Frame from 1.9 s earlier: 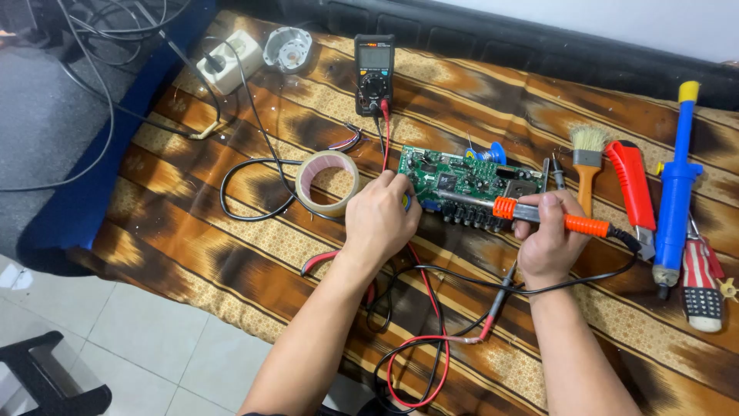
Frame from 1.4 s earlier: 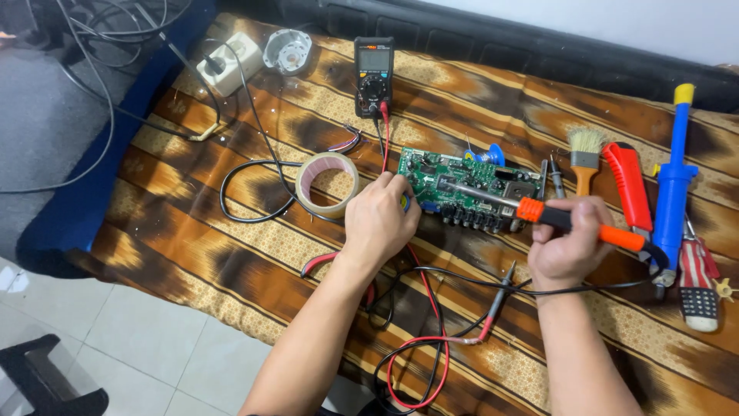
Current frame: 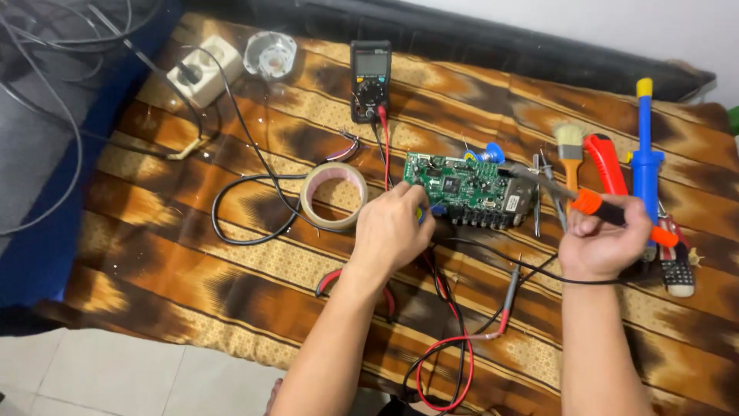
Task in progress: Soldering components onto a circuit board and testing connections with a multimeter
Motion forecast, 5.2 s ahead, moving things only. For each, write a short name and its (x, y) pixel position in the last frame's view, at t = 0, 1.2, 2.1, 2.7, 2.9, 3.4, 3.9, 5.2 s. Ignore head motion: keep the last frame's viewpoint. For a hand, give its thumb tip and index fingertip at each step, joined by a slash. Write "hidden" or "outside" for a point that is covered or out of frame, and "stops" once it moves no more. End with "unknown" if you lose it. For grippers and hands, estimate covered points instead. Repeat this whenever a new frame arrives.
orange soldering iron: (598, 208) (521, 212) (516, 220) (528, 220) (580, 213) (728, 64) (551, 191) (545, 204)
blue spool of solder wire: (420, 214) (423, 211) (425, 210) (421, 209) (420, 211) (424, 229) (458, 239) (479, 237)
left hand: (429, 214)/(419, 208) (424, 211)/(418, 206) (425, 209)/(420, 205) (425, 203)/(417, 203) (430, 204)/(424, 201) (444, 207)/(441, 209) (480, 230)/(477, 227) (484, 253)/(482, 220)
right hand: (634, 205)/(606, 205) (546, 205)/(527, 200) (540, 217)/(525, 211) (556, 220)/(539, 214) (620, 220)/(596, 215) (718, 107)/(694, 79) (538, 212)/(545, 194) (526, 216)/(541, 212)

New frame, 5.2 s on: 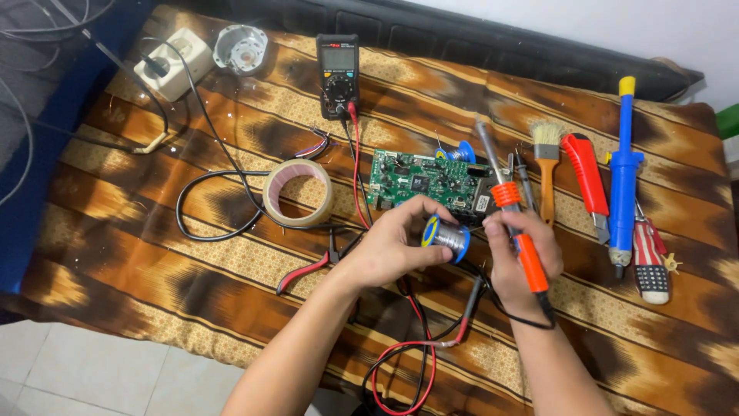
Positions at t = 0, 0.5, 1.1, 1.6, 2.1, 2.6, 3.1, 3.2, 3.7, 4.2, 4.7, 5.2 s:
orange soldering iron: (510, 207) (488, 221) (490, 216) (493, 201) (517, 203) (521, 201) (547, 193) (547, 194) (569, 195) (557, 215) (550, 224) (546, 224)
blue spool of solder wire: (446, 239) (448, 231) (451, 233) (454, 251) (448, 261) (435, 263) (416, 258) (403, 242) (349, 197) (362, 214) (367, 216) (376, 218)
left hand: (449, 256)/(449, 221) (453, 251)/(448, 219) (453, 249)/(455, 226) (446, 260)/(460, 242) (450, 264)/(459, 243) (456, 241)/(464, 248) (446, 259)/(446, 253) (435, 240)/(435, 237) (380, 185)/(370, 200) (388, 211)/(378, 221) (396, 213)/(382, 223) (402, 216)/(390, 226)
right hand: (491, 218)/(507, 215) (473, 228)/(469, 229) (463, 238)/(474, 224) (474, 226)/(490, 204) (509, 215)/(516, 208) (513, 215)/(524, 208) (538, 207)/(551, 200) (537, 205)/(550, 200) (605, 209)/(581, 187) (604, 210)/(573, 214) (602, 220)/(567, 225) (591, 221)/(564, 223)

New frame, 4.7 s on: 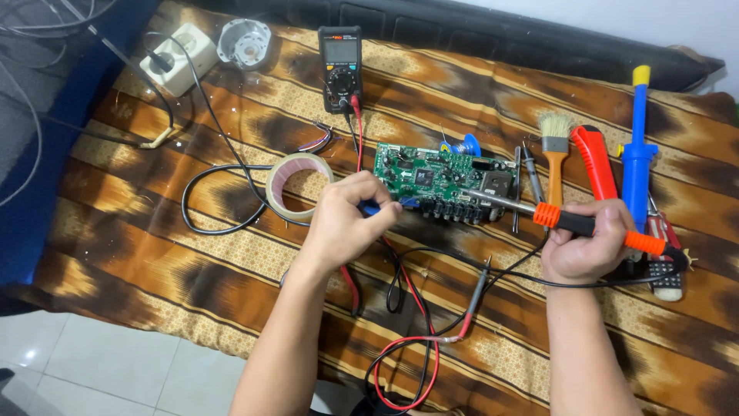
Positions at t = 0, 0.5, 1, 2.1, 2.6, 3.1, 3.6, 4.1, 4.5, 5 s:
orange soldering iron: (558, 218) (554, 218) (550, 219) (542, 221) (541, 223) (540, 223) (541, 224) (539, 225) (537, 226) (531, 229)
right hand: (612, 214)/(575, 219) (600, 215)/(572, 217) (596, 216)/(570, 218) (582, 220)/(558, 221) (584, 221)/(556, 220) (580, 221)/(554, 222) (581, 222)/(556, 222) (579, 221)/(554, 221) (575, 225)/(552, 222) (565, 230)/(548, 225)

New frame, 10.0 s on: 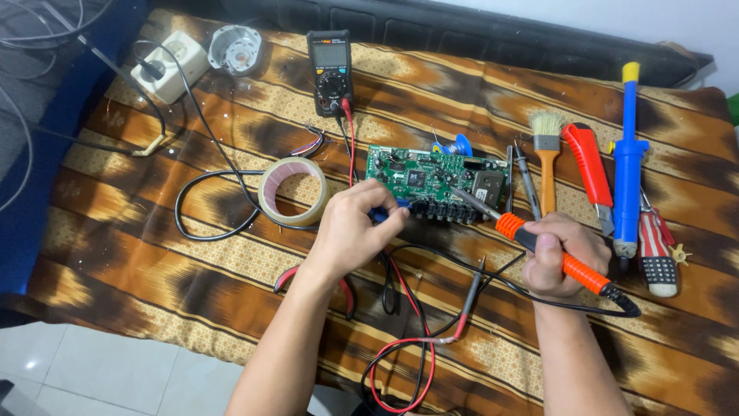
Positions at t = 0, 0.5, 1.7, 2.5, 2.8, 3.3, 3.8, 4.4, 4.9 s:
orange soldering iron: (518, 232) (524, 234) (520, 234) (519, 234) (516, 235) (514, 237) (504, 250) stops
right hand: (550, 234)/(534, 226) (556, 238)/(539, 231) (551, 236)/(536, 230) (551, 236)/(535, 231) (545, 240)/(531, 232) (541, 239)/(532, 235) (515, 248)/(518, 248) (528, 254)/(524, 251) (525, 250)/(519, 248)

